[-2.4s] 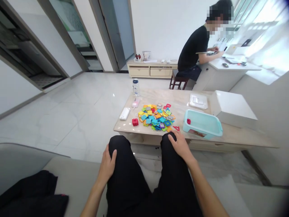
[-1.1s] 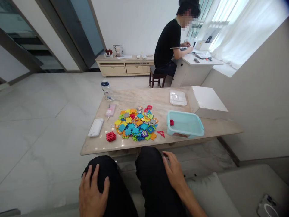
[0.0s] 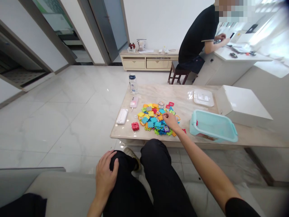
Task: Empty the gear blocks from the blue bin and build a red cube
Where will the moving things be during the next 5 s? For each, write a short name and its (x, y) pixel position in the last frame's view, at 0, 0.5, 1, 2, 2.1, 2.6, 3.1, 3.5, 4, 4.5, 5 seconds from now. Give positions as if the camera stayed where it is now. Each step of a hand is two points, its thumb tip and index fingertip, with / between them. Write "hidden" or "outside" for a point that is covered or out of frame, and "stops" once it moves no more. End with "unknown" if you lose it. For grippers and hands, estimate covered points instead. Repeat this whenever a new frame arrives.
red square window gear block: (155, 110) (155, 110) (154, 111) (138, 111) (138, 109) (138, 113) (132, 115) (118, 110) (116, 110) stops
red square gear block: hidden hidden hidden hidden hidden (140, 113) (140, 113) (137, 125) stops
left hand: (116, 160)/(116, 154) (120, 155)/(122, 150) (126, 157)/(128, 155) (140, 112)/(138, 112) (139, 110)/(137, 110) (140, 115)/(137, 116) (133, 116)/(131, 116) (119, 112)/(118, 111) (118, 112)/(117, 111) stops
right hand: (164, 118)/(161, 117) (155, 111)/(157, 111) (155, 112)/(157, 112) (141, 109)/(137, 108) (139, 109)/(137, 107) (139, 118)/(137, 111) (139, 119)/(140, 110) (140, 128)/(137, 123) (139, 130)/(136, 125) (137, 131)/(137, 128) (138, 130)/(139, 129)

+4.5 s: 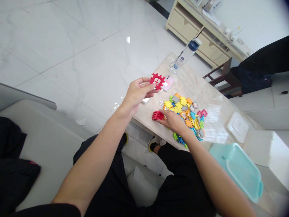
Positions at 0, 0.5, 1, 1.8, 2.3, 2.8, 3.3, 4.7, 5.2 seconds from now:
red square window gear block: (157, 81) (156, 82) (156, 83) (167, 109) (161, 114) stops
left hand: (157, 86)/(154, 81) (157, 86)/(154, 81) (156, 82)/(153, 84) (161, 96)/(159, 95) (157, 92)/(155, 90) (158, 92)/(155, 90) (158, 94)/(157, 90) (159, 95)/(159, 93) (158, 93)/(158, 91)
right hand: (157, 120)/(158, 115) (158, 119)/(159, 118) (157, 123)/(158, 108) (163, 113)/(163, 104) (157, 118)/(158, 113) (155, 118)/(158, 114) (157, 119)/(159, 115) (156, 118)/(158, 114) (156, 119)/(160, 116)

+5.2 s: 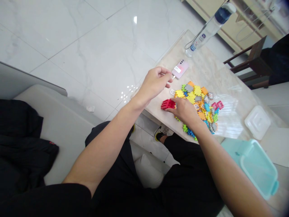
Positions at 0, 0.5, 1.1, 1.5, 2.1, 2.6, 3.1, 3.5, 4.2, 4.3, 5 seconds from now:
left hand: (172, 78)/(173, 76) (172, 78)/(173, 76) (172, 78)/(171, 76) (172, 79)/(172, 76) (172, 78)/(172, 76) (172, 78)/(172, 76) (175, 75)/(174, 74) (194, 76)/(189, 76) (203, 82)/(199, 83) (207, 82)/(203, 84) (205, 84)/(199, 84)
right hand: (166, 108)/(169, 105) (166, 108)/(169, 105) (167, 108)/(170, 107) (165, 107)/(170, 106) (165, 108)/(170, 107) (165, 108)/(170, 106) (185, 101)/(188, 93) (216, 105)/(222, 103) (209, 105)/(217, 102) (209, 106)/(216, 104) (216, 103)/(219, 104)

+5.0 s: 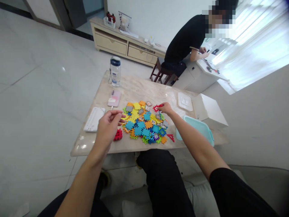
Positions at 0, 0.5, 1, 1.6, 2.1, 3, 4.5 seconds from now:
red square window gear block: (156, 108) (126, 112) (113, 118) (120, 120) (117, 123) (108, 126) (116, 118)
red square gear block: (160, 106) (139, 112) (136, 113) (127, 117) (120, 123) (108, 124) (115, 118)
left hand: (123, 114)/(122, 113) (126, 117)/(124, 118) (119, 117)/(110, 117) (122, 118)/(123, 120) (122, 120)/(123, 121) (110, 123)/(115, 116) (119, 121)/(119, 120)
right hand: (157, 109)/(158, 108) (129, 109)/(131, 110) (130, 111)/(133, 111) (126, 117)/(126, 113) (121, 128)/(113, 117) (116, 128)/(104, 113) (119, 121)/(114, 108)

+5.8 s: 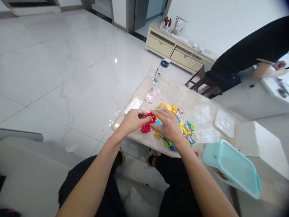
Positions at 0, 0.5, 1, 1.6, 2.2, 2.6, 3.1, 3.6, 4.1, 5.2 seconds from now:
red square window gear block: (151, 118) (153, 119) (151, 118) (151, 119) (149, 126) (149, 127) (149, 128) (149, 129) (148, 128) hidden
red square gear block: (153, 118) (154, 119) (152, 117) (152, 118) (151, 126) (150, 126) (150, 128) (150, 128) (149, 127) hidden
left hand: (154, 120)/(152, 122) (154, 119)/(153, 122) (150, 118)/(149, 122) (151, 118)/(149, 122) (140, 108)/(140, 110) (139, 108)/(139, 109) (139, 108)/(139, 109) (139, 108)/(139, 108) (139, 108)/(139, 109) (137, 107)/(136, 109)
right hand: (150, 123)/(148, 113) (148, 124)/(148, 114) (149, 125)/(148, 112) (150, 124)/(150, 114) (147, 131)/(150, 126) (146, 132)/(149, 127) (146, 132)/(150, 128) (147, 133)/(150, 129) (147, 133)/(150, 121) (146, 133)/(144, 123)

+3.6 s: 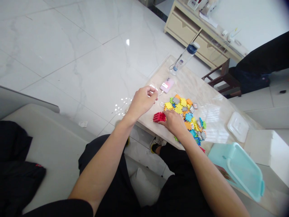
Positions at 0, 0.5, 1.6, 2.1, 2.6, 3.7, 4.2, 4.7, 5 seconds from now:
stack of red gear blocks: (158, 118) (158, 118) (157, 117) (157, 117) (157, 118) (183, 110) (177, 111) (176, 112) (173, 111)
left hand: (159, 93)/(158, 94) (158, 94)/(157, 95) (156, 92)/(155, 94) (153, 90)/(153, 92) (153, 91)/(153, 92) (185, 103)/(186, 110) (188, 114)/(184, 112) (187, 117)/(184, 112) (185, 119)/(181, 113)
right hand: (158, 121)/(162, 118) (159, 121)/(163, 110) (157, 121)/(156, 111) (156, 121)/(155, 110) (156, 120)/(155, 112) (170, 115)/(178, 100) (165, 117)/(170, 101) (166, 117)/(170, 103) (166, 116)/(167, 102)

